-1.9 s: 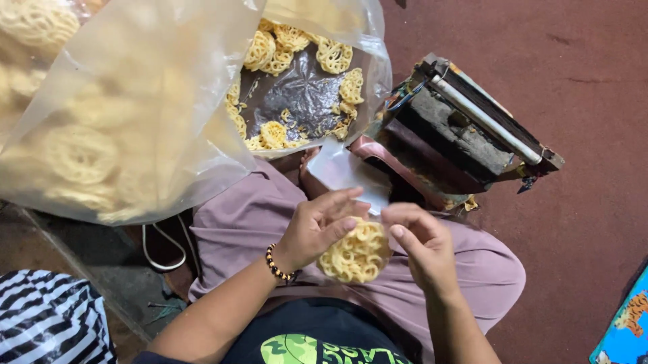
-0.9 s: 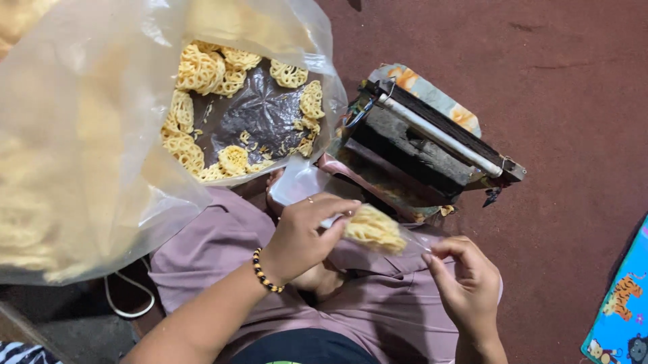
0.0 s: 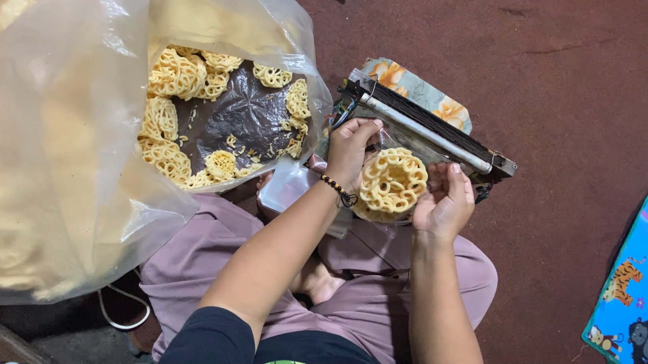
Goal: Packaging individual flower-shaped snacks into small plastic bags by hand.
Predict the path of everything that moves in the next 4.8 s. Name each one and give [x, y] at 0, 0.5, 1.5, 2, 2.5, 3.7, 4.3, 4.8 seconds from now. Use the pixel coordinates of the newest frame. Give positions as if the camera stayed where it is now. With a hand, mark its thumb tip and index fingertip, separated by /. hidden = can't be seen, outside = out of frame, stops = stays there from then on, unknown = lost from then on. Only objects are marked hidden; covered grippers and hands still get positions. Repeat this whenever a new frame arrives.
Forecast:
small clear bag filled with flower-shaped snacks: [393, 180] [387, 195] [315, 296] [330, 311] hidden hidden hidden hidden
small clear plastic bag: hidden hidden hidden hidden hidden [301, 226] [281, 228] [228, 215]
left hand: [380, 124]/[379, 126] [373, 145]/[374, 145] [251, 289]/[263, 274] [291, 331]/[296, 265] [323, 232]/[329, 216] [238, 216]/[241, 185] [244, 250]/[247, 221] [219, 211]/[220, 205]
right hand: [454, 168]/[452, 168] [453, 185]/[453, 179] [392, 303]/[388, 269] [355, 314]/[352, 273] [409, 229]/[403, 209] [365, 241]/[363, 222] [304, 183]/[304, 185] [199, 98]/[207, 82]

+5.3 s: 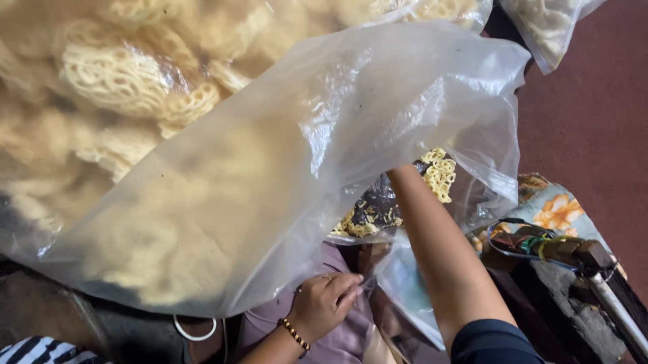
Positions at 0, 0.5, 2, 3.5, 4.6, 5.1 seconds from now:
small clear plastic bag: [373, 288] [371, 300] outside outside outside outside
left hand: [359, 291]/[360, 281] [348, 291]/[359, 279] outside/[377, 340] outside outside outside
right hand: [356, 147]/[361, 138] [359, 152]/[361, 146] outside outside outside outside

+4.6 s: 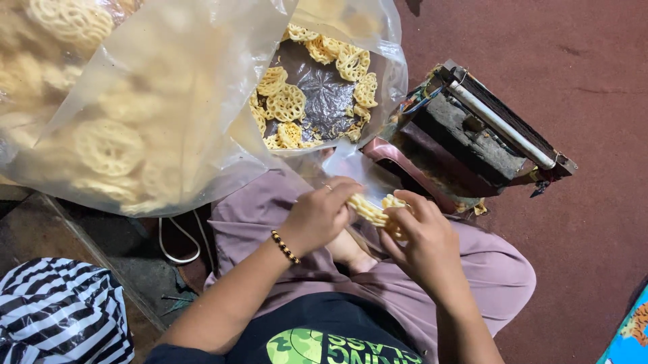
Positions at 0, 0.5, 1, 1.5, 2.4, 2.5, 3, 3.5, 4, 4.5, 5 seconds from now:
small clear plastic bag: [354, 210] [359, 216] [358, 224] [350, 224] [364, 266] [365, 273] [383, 245] [422, 231] [432, 228] [438, 213] [447, 211]
stack of yellow flower-shaped snacks: [377, 212] [380, 208] [360, 211] [374, 210] [362, 272] [361, 279] [380, 252] [418, 233] [429, 231] [430, 208] [444, 210]
left hand: [341, 208]/[360, 192] [358, 217]/[380, 197] [342, 216]/[358, 188] [338, 245]/[348, 193] [377, 245]/[389, 219] [378, 245]/[390, 222] [382, 230]/[392, 206] [418, 202]/[426, 194] [423, 205]/[429, 200] [414, 177]/[411, 182] [428, 183]/[428, 183]
right hand: [384, 229]/[388, 216] [380, 224]/[385, 207] [373, 229]/[369, 230] [387, 224]/[383, 221] [397, 249]/[393, 247] [394, 260]/[396, 259] [433, 233]/[433, 215] [469, 242]/[468, 235] [486, 246]/[480, 240] [508, 239]/[511, 238] [493, 238]/[492, 230]

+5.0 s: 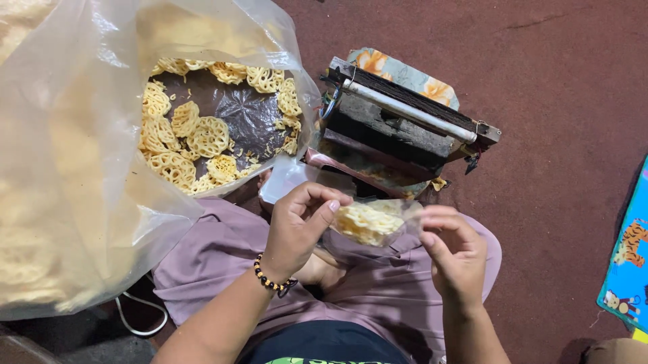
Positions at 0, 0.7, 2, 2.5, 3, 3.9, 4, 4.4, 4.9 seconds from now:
small clear plastic bag: [371, 222] [372, 216] [384, 166] [382, 176] [340, 262] outside [338, 325] hidden hidden
stack of yellow flower-shaped snacks: [367, 222] [367, 215] [381, 169] [378, 178] [340, 263] outside [343, 325] hidden hidden
left hand: [336, 203]/[340, 201] [338, 193]/[339, 194] [364, 108]/[367, 112] [365, 143]/[370, 146] [336, 249]/[342, 244] outside outside/[272, 328] [324, 238]/[320, 206] [334, 220]/[343, 212]
right hand: [428, 235]/[426, 226] [436, 220]/[438, 222] [446, 142]/[443, 143] [442, 169]/[443, 158] [372, 255]/[370, 240] outside/[346, 328] [390, 340]/[382, 280] [512, 220]/[502, 222] [391, 245]/[404, 207]

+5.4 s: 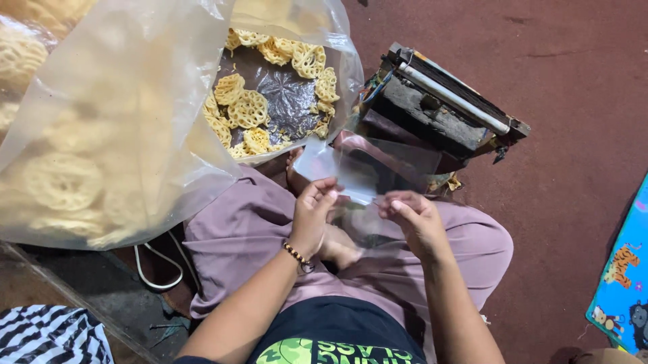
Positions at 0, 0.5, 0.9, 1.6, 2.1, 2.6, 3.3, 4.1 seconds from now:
small clear plastic bag: [364, 207] [371, 217] [358, 215] [280, 195] [241, 201] [297, 181] [343, 217] [340, 266]
bunch of yellow flower-shaped snacks: [247, 108] [247, 108] [247, 108] [247, 108] [273, 120] [336, 151] [354, 191] [338, 270]
left hand: [334, 190]/[332, 178] [351, 190]/[374, 165] [306, 184]/[307, 141] [243, 210]/[245, 211] [211, 184]/[219, 188] [287, 173]/[291, 158] [316, 202]/[322, 175] [349, 263]/[362, 234]
right hand: [394, 206]/[390, 194] [394, 224]/[390, 227] [398, 224]/[402, 195] [259, 125]/[259, 112] [282, 115]/[279, 100] [342, 175]/[363, 149] [381, 211]/[373, 193] [372, 245]/[371, 243]

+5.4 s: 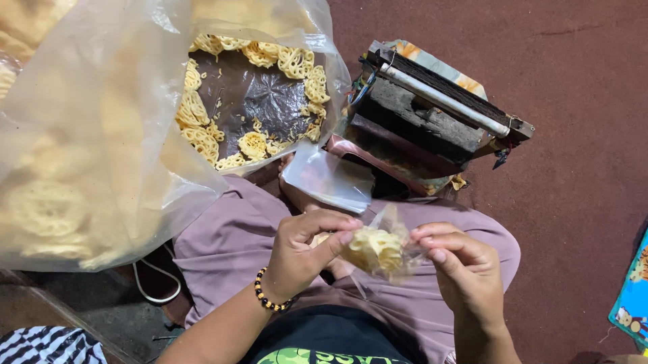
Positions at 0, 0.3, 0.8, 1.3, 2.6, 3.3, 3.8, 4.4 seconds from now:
small clear plastic bag: [379, 248] [377, 223] [401, 194] [413, 155] [371, 235] hidden hidden hidden
bunch of yellow flower-shaped snacks: [373, 250] [370, 221] [398, 192] [410, 157] [371, 238] hidden hidden hidden
small clear plastic bag: [359, 286] [359, 286] [359, 286] [359, 286] hidden [376, 262] [366, 251] [369, 210]
left hand: [350, 233]/[354, 228] [338, 209]/[338, 212] [360, 178]/[368, 176] [398, 100]/[400, 103] [367, 226]/[359, 172] [386, 235]/[395, 215] [374, 260]/[381, 251] [329, 253]/[327, 207]
right hand: [433, 254]/[425, 245] [439, 231]/[440, 236] [441, 213]/[439, 209] [475, 139]/[471, 141] [380, 272]/[408, 229] [412, 244]/[420, 200] [407, 226]/[407, 200] [394, 171]/[391, 173]

